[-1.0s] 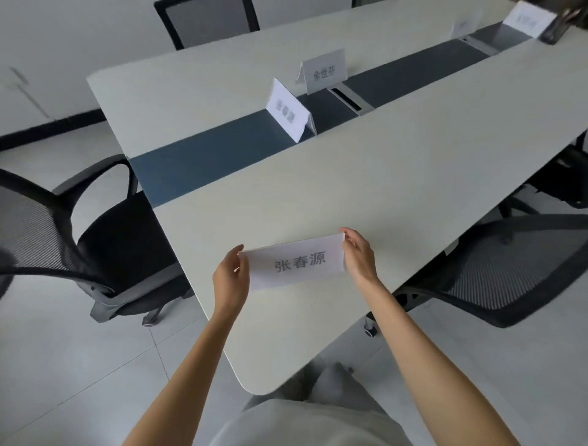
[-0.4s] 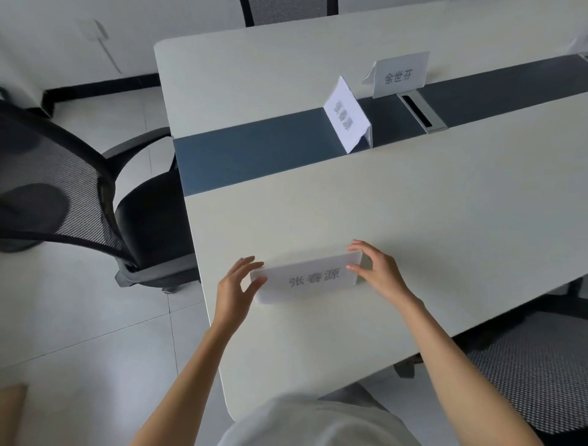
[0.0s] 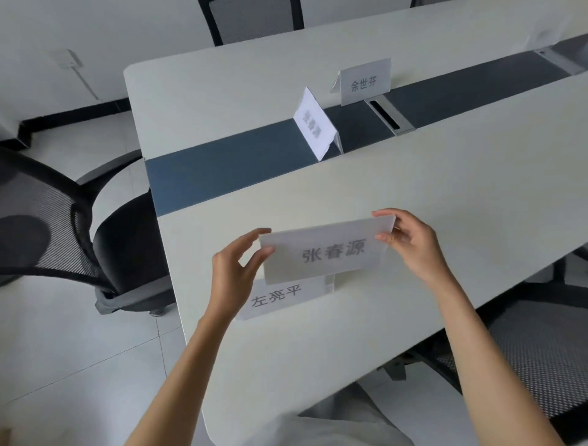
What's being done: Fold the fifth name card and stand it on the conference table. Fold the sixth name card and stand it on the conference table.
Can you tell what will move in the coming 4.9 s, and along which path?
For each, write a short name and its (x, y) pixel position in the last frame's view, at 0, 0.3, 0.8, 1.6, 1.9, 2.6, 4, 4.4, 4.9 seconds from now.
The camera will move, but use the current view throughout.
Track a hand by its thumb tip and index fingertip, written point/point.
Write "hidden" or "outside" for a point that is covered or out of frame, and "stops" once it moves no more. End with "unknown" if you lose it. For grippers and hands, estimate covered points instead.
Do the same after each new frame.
white name card reading 张春源: (326, 250) (409, 229) (421, 227) (416, 175) (413, 148) (420, 140) (420, 140) (420, 140) hidden
white name card reading 左亮平: (280, 295) (280, 295) (280, 295) (280, 295) (280, 295) (280, 295) (286, 348) outside outside
left hand: (271, 246)/(272, 233) (364, 222)/(361, 217) (387, 227)/(377, 216) (391, 207)/(385, 192) (391, 184)/(391, 164) (398, 175)/(390, 163) (237, 316)/(246, 322) outside outside
right hand: (372, 237)/(374, 215) (451, 220)/(453, 201) (450, 221)/(453, 206) (452, 192)/(447, 179) (442, 157)/(433, 146) (444, 170)/(442, 159) (336, 382)/(351, 368) outside outside

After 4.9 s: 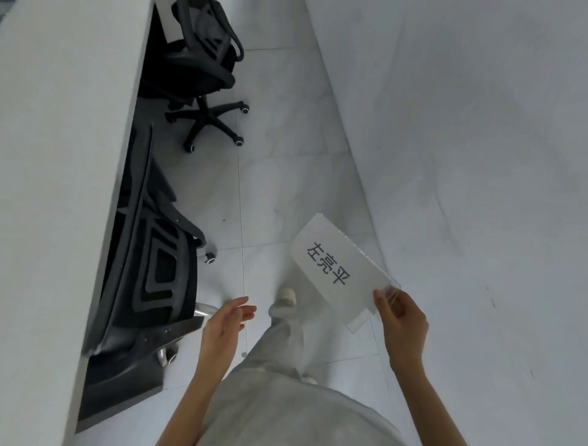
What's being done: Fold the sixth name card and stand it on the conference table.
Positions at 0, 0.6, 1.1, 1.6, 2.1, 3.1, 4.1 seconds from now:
white name card reading 左亮平: (340, 269) (291, 87) outside outside outside (42, 14) (26, 14)
left hand: (237, 310)/(252, 300) (230, 69)/(239, 63) (167, 33)/(171, 22) outside outside (44, 7)/(29, 9) (35, 10)/(16, 13)
right hand: (376, 292)/(381, 310) (312, 83)/(320, 83) outside outside outside outside outside

